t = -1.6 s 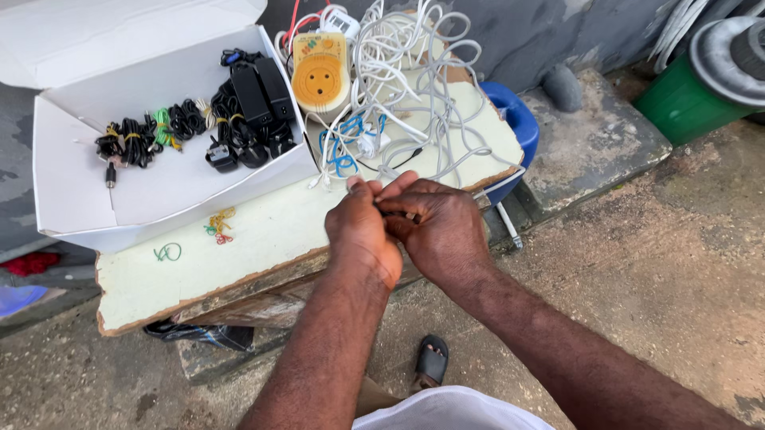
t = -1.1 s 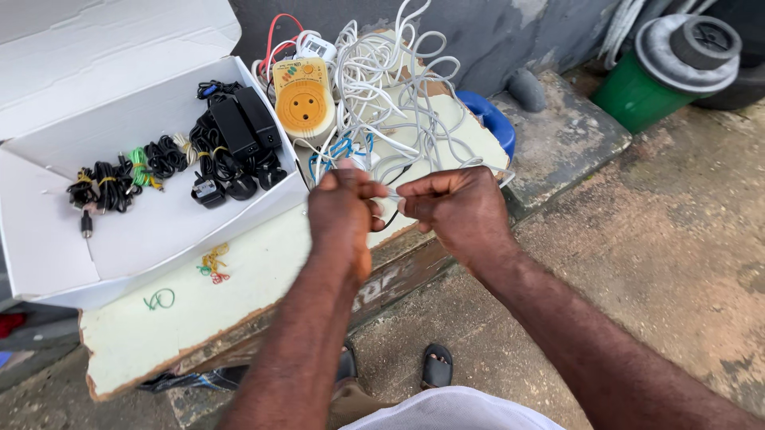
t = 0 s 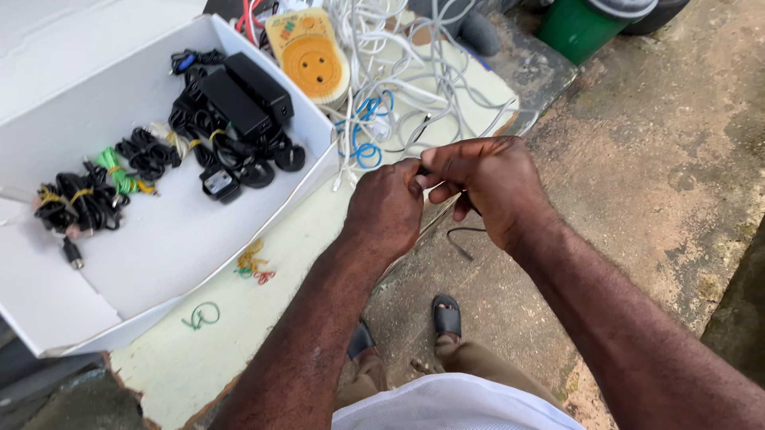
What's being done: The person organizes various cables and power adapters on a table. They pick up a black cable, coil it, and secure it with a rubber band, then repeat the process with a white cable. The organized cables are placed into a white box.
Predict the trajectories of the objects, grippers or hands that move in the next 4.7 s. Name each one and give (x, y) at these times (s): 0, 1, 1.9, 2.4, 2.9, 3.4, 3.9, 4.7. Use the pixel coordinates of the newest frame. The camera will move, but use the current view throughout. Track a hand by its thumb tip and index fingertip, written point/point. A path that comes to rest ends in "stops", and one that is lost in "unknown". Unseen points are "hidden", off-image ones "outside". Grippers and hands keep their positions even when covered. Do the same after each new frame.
thin black cable: (426, 177) (421, 191) (394, 159) (363, 149) (355, 148) (398, 159) (428, 144) (426, 155)
left hand: (420, 175)/(423, 183) (435, 200)/(429, 205) (383, 138)/(402, 136) (361, 148)/(380, 139) (354, 152)/(374, 147) (384, 148)/(401, 153) (435, 150)/(435, 165) (426, 168)/(424, 170)
right hand: (434, 160)/(428, 165) (430, 185)/(420, 175) (423, 162)/(414, 145) (390, 181)/(381, 162) (390, 183)/(384, 169) (430, 148)/(421, 141) (451, 133)/(441, 122) (449, 151)/(440, 145)

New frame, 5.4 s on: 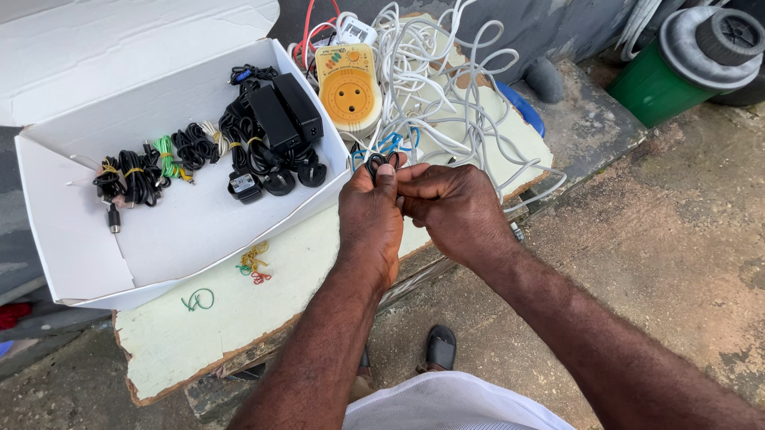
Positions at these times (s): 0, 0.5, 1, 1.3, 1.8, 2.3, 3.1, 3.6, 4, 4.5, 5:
thin black cable: (382, 168) (395, 180) (417, 211) (399, 226) (313, 273) (231, 305) (286, 250) (320, 209) (326, 224) (255, 281) (259, 277)
green rubber band: (198, 300) (198, 300) (198, 300) (198, 300) (198, 300) (198, 300) (310, 263) (387, 215) (386, 207) (346, 204) (346, 204)
left hand: (381, 166)/(404, 161) (394, 181)/(407, 189) (430, 219)/(431, 202) (402, 236)/(397, 238) (322, 268)/(312, 272) (233, 304)/(226, 295) (314, 255)/(311, 261) (354, 206)/(353, 215) (346, 220)/(354, 233) (272, 274)/(262, 276) (270, 268)/(269, 274)
right hand: (398, 202)/(383, 194) (410, 168)/(411, 169) (429, 198)/(423, 182) (406, 217)/(396, 195) (317, 251)/(311, 233) (286, 296)/(283, 279) (326, 261)/(320, 235) (410, 182)/(395, 170) (400, 208)/(393, 194) (344, 243)/(345, 208) (342, 264)/(340, 238)

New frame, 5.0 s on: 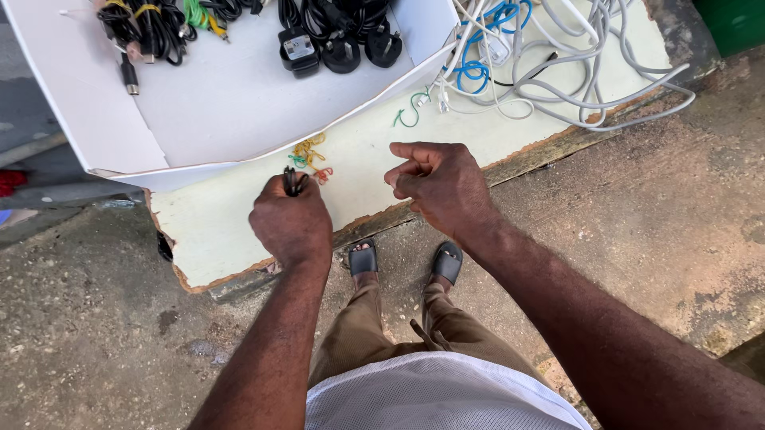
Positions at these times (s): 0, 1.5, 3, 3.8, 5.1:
thin black cable: (292, 183) (468, 124) (488, 134) (499, 159) (574, 116)
red rubber band: (323, 176) (527, 150) (506, 144) (550, 129) (622, 107)
left hand: (306, 174)/(302, 181) (512, 138)/(505, 142) (495, 153)/(487, 148) (532, 128)/(528, 158) (580, 122)/(591, 127)
right hand: (400, 181)/(396, 149) (517, 151)/(513, 102) (506, 146)/(495, 113) (544, 120)/(538, 102) (645, 72)/(592, 71)

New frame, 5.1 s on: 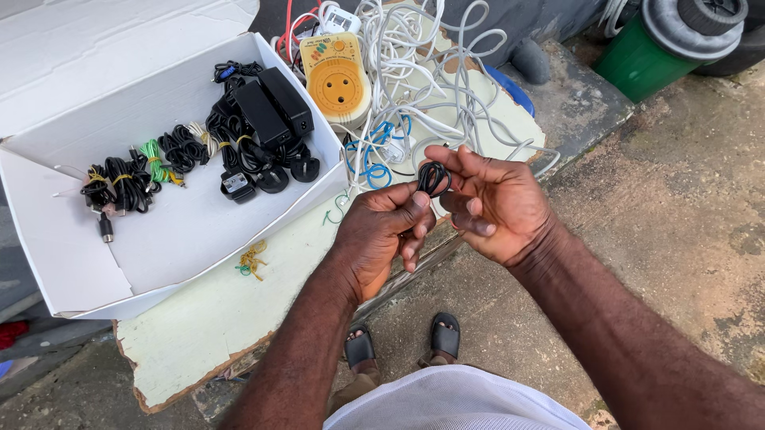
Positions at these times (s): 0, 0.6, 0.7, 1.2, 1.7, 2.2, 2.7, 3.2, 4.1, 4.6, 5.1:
thin black cable: (427, 189) (387, 208) (363, 205) (369, 185) (377, 181) (390, 183) (415, 207) (394, 177) (362, 176) (372, 190) (359, 195)
red rubber band: (440, 182) (388, 206) (372, 193) (376, 188) (386, 190) (413, 191) (426, 185) (403, 177) (387, 168) (377, 183) (367, 197)
left hand: (427, 194)/(446, 193) (395, 211)/(393, 220) (368, 187)/(378, 199) (363, 187)/(376, 195) (377, 178)/(388, 202) (392, 177)/(406, 183) (429, 211)/(420, 210) (389, 170)/(397, 180) (360, 159)/(371, 156) (377, 199)/(382, 202) (350, 188)/(344, 195)
right hand: (469, 149)/(434, 156) (406, 200)/(384, 194) (405, 200)/(380, 192) (385, 197)/(375, 190) (394, 200)/(383, 193) (427, 180)/(420, 170) (441, 179)/(440, 162) (408, 179)/(399, 168) (423, 152)/(408, 136) (372, 190)/(360, 160) (364, 191)/(361, 188)

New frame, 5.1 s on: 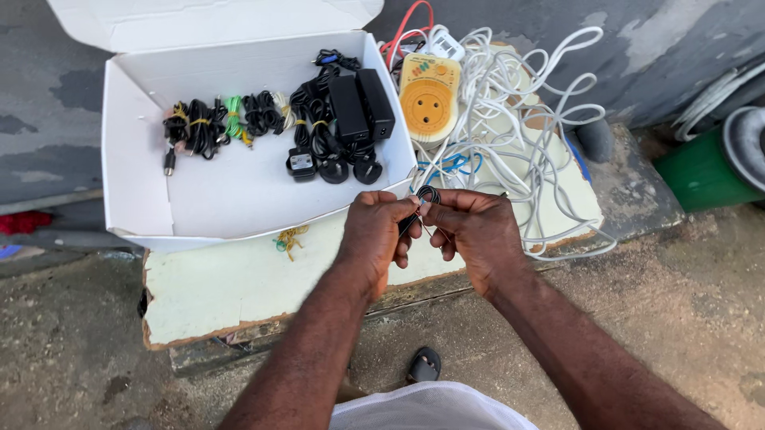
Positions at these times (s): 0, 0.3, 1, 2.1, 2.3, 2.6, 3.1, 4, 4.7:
thin black cable: (417, 210) (410, 223) (412, 218) (433, 212) (431, 220) (430, 229) (419, 212) (440, 224) (410, 206)
red rubber band: (424, 215) (420, 213) (442, 213) (437, 215) (445, 209) (443, 214) (446, 202) hidden hidden
left hand: (411, 201)/(402, 205) (418, 204)/(420, 220) (426, 201)/(425, 212) (433, 205)/(435, 205) (441, 197)/(443, 215) (436, 208)/(441, 221) (427, 191)/(438, 198) (442, 236)/(445, 242) (420, 178)/(431, 194)
right hand: (425, 209)/(421, 204) (420, 211)/(415, 203) (482, 201)/(472, 172) (444, 215)/(447, 186) (451, 210)/(454, 179) (448, 208)/(444, 186) (480, 205)/(476, 163) (454, 220)/(452, 176) (456, 226)/(453, 184)

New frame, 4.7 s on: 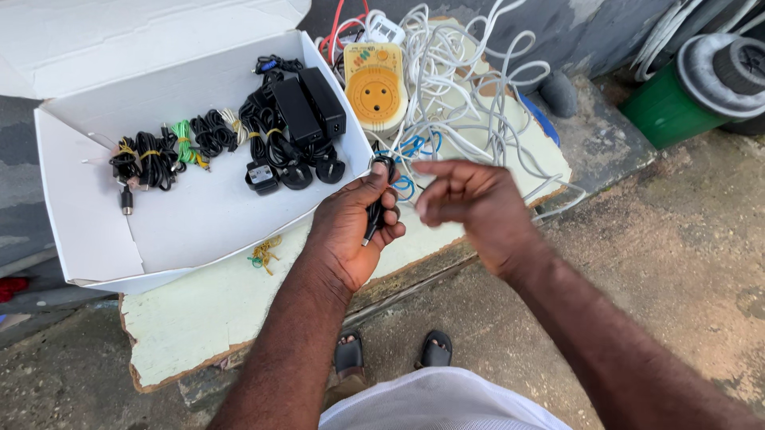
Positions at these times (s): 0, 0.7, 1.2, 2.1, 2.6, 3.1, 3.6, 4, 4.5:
thin black cable: (377, 199) (427, 207) (396, 204) (413, 208) (404, 211) (364, 208) (310, 179) (297, 170) (278, 151)
red rubber band: hidden hidden hidden (427, 190) (413, 193) (373, 189) (309, 173) (297, 166) (276, 144)
left hand: (381, 169)/(395, 183) (436, 214)/(429, 220) (398, 186)/(409, 198) (422, 182)/(424, 195) (408, 193)/(411, 194) (367, 191)/(368, 191) (295, 181)/(304, 169) (294, 174)/(292, 167) (276, 150)/(274, 148)
right hand: (425, 209)/(413, 169) (438, 195)/(439, 169) (408, 183)/(407, 152) (435, 177)/(428, 156) (425, 167)/(420, 149) (382, 172)/(376, 158) (323, 181)/(327, 161) (300, 183)/(301, 165) (287, 167)/(282, 156)

